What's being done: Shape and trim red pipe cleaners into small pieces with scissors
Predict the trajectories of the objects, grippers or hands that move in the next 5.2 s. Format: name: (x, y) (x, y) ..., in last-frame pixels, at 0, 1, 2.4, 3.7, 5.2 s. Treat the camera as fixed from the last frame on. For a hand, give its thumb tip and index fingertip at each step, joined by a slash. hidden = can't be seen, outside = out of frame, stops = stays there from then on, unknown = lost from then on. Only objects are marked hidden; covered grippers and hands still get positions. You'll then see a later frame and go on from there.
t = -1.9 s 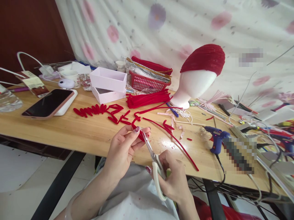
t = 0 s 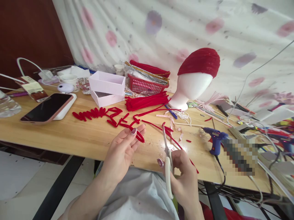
white-handled scissors: (168, 158) (167, 162) (157, 173) (156, 171) (157, 174)
looped red pipe cleaner piece: (139, 136) (144, 139) (137, 142) stops
left hand: (137, 131)/(136, 131) (143, 134)/(140, 137) (142, 133)/(133, 138) (142, 133)/(134, 138) (143, 134)/(136, 139)
right hand: (160, 160)/(170, 166) (165, 172)/(164, 165) (150, 192)/(161, 178) (146, 186)/(161, 177) (153, 188)/(166, 180)

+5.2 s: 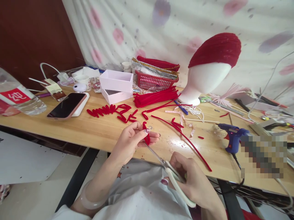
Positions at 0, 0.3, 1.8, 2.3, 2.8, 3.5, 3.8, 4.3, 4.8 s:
white-handled scissors: (167, 167) (168, 168) (176, 156) (170, 159) (168, 166) (166, 174) (165, 175) (165, 175) (166, 170)
looped red pipe cleaner piece: (147, 137) (148, 138) (144, 130) (144, 127) (141, 133) (145, 145) (145, 146) (145, 145) (148, 135)
left hand: (152, 129)/(145, 133) (153, 130)/(146, 134) (142, 124)/(139, 126) (144, 123)/(142, 124) (144, 127)/(141, 127) (151, 142)/(145, 139) (152, 143)/(145, 140) (152, 143)/(145, 140) (152, 129)/(147, 131)
right hand: (163, 181)/(176, 174) (163, 182)/(176, 175) (172, 161)/(183, 156) (173, 168)/(162, 172) unknown

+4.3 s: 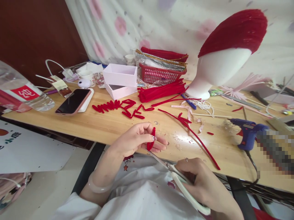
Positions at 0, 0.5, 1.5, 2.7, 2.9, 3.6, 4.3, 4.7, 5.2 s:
white-handled scissors: (171, 170) (173, 166) (175, 163) (174, 156) (173, 154) (172, 154) (204, 146) (191, 151) (213, 146)
looped red pipe cleaner piece: (151, 141) (155, 131) (159, 132) (161, 126) (162, 127) (163, 129) (160, 124) (176, 128) (172, 126)
left hand: (159, 139)/(151, 136) (158, 125)/(153, 127) (162, 126)/(156, 128) (158, 121)/(154, 124) (162, 122)/(155, 126) (162, 123)/(156, 128) (156, 121)/(151, 123) (173, 121)/(167, 124) (164, 118)/(164, 119)
right hand: (171, 181)/(185, 188) (169, 176)/(185, 181) (169, 172)/(189, 179) (170, 163)/(166, 167) (168, 160)/(164, 166) (164, 159)/(167, 166) (207, 149)/(186, 154) (192, 156)/(177, 159) (218, 150)/(192, 151)

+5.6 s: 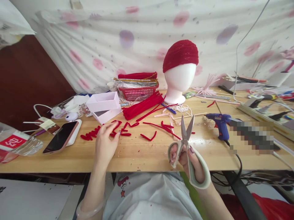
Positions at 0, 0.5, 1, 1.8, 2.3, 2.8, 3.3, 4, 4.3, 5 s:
white-handled scissors: (185, 145) (175, 146) (182, 149) (180, 146) (180, 147) (182, 155) (175, 150) (166, 154) (159, 165) (159, 170)
looped red pipe cleaner piece: (125, 134) (135, 135) (159, 158) (160, 158) (157, 155) (155, 156) (152, 152) (144, 147) (129, 142) (131, 144)
left hand: (118, 131)/(122, 130) (129, 137)/(133, 139) (153, 155)/(156, 159) (152, 160)/(154, 166) (145, 151)/(152, 151) (145, 152)/(149, 155) (143, 149)/(148, 142) (142, 140)/(145, 146) (128, 136)/(132, 139) (130, 138)/(135, 139)
right hand: (187, 144)/(174, 154) (164, 154)/(166, 155) (163, 154)/(169, 152) (165, 154)/(169, 151) (164, 161)/(169, 154) (159, 166)/(169, 163) (154, 162)/(163, 158) (157, 157)/(159, 164) (152, 179)/(159, 181) (148, 183)/(163, 184)

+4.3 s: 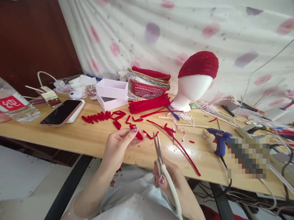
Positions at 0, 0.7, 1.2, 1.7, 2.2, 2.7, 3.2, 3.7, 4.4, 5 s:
white-handled scissors: (161, 164) (158, 168) (157, 168) (157, 169) (157, 169) (159, 169) (159, 167) (158, 167) (157, 166) (156, 164)
looped red pipe cleaner piece: (138, 134) (141, 137) (142, 138) (142, 141) (142, 140) (142, 141) (145, 139) stops
left hand: (139, 129)/(140, 133) (142, 131)/(145, 133) (142, 132)/(144, 133) (144, 133)/(147, 136) (144, 134)/(146, 136) (142, 134)/(145, 135) (145, 133)/(147, 135) (145, 133)/(148, 135) (145, 133)/(147, 135) (143, 131)/(145, 135)
right hand: (155, 176)/(156, 179) (146, 178)/(159, 182) (147, 176)/(161, 183) (146, 181)/(159, 185) (147, 179)/(160, 185) (147, 182)/(159, 184) (148, 180)/(159, 184) (146, 178)/(157, 183) (147, 176)/(156, 182) (147, 173)/(157, 179)

